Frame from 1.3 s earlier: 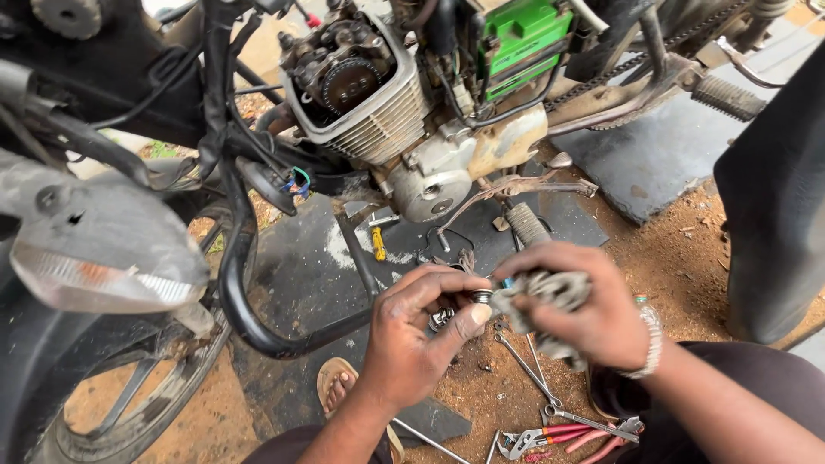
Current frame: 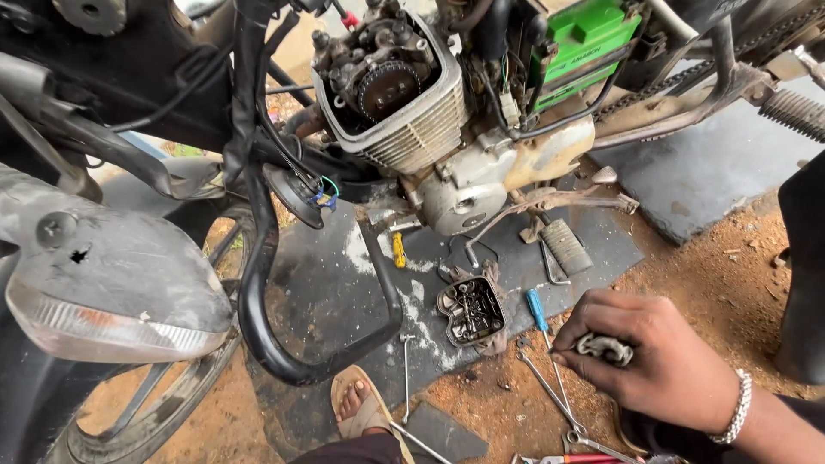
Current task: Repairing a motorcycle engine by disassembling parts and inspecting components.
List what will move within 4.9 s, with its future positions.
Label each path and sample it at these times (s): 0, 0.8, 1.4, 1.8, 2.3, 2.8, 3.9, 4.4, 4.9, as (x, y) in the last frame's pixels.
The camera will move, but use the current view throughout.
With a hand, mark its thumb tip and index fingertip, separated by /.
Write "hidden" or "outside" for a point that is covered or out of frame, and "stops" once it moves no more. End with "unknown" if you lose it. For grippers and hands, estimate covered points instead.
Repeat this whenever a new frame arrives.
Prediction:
small round metal bearing: hidden (572, 404) (545, 383) (540, 384) (543, 376) (547, 383) (430, 395) (442, 379) (417, 366)
crumpled grey rag: (603, 348) (728, 453) (648, 432) (668, 443) (623, 431) (647, 445) hidden hidden hidden
stained brownish cloth: (494, 338) (494, 338) (494, 338) (494, 338) (494, 338) (494, 338) (494, 338) (494, 338) (474, 323)
left hand: outside/(566, 432) (569, 422)/(563, 388) (540, 405)/(535, 372) (532, 398)/(533, 371) (538, 392)/(541, 363) (539, 404)/(540, 367) (420, 399)/(438, 381) (443, 391)/(442, 374) (460, 395)/(474, 378)
right hand: (568, 370)/(568, 358) (620, 418)/(622, 398) (568, 399)/(579, 385) (583, 388)/(583, 369) (555, 397)/(566, 382) (566, 394)/(579, 380) (611, 431)/(631, 421) (591, 366)/(592, 357) (514, 363)/(522, 364)

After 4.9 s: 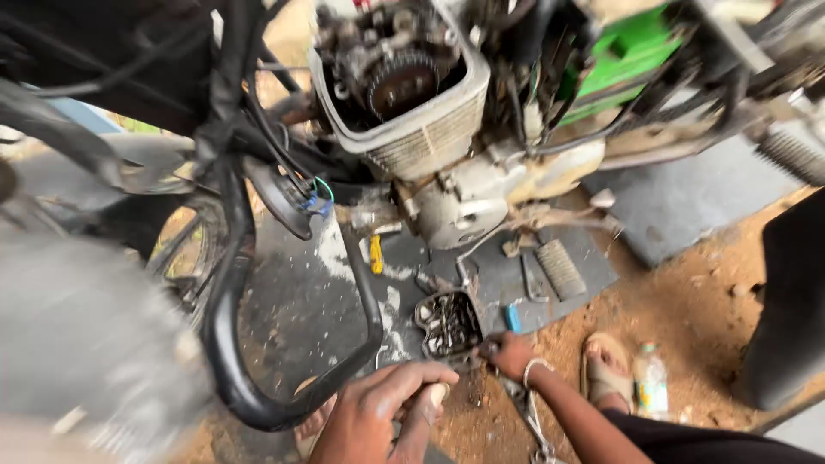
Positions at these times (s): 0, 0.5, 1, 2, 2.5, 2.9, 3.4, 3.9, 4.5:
small round metal bearing: (391, 364) (364, 351) (371, 346) (383, 336) hidden hidden hidden hidden hidden
crumpled grey rag: hidden hidden hidden hidden (481, 322) (470, 410) stops
metal engine cover filled with bolts: (447, 324) (436, 313) (335, 323) stops
stained brownish cloth: (465, 319) (443, 310) (425, 303) (414, 375) (405, 431) stops
thin steel pin: hidden hidden hidden hidden hidden (490, 252) (477, 274) (475, 273) (452, 256)
left hand: (430, 392)/(444, 376) (361, 359)/(369, 338) (378, 344)/(384, 323) (387, 344)/(389, 329) (425, 281)/(416, 265) (446, 227)/(448, 207) (443, 231)/(452, 222) (439, 253)/(446, 245) (433, 234)/(444, 234)
right hand: (475, 354)/(482, 355) (463, 315)/(476, 311) (415, 314)/(433, 300) (439, 317)/(442, 306) (465, 286)/(460, 280) (497, 274)/(479, 231) (494, 297)/(479, 275) (493, 300)/(492, 281) (480, 326)/(466, 273)

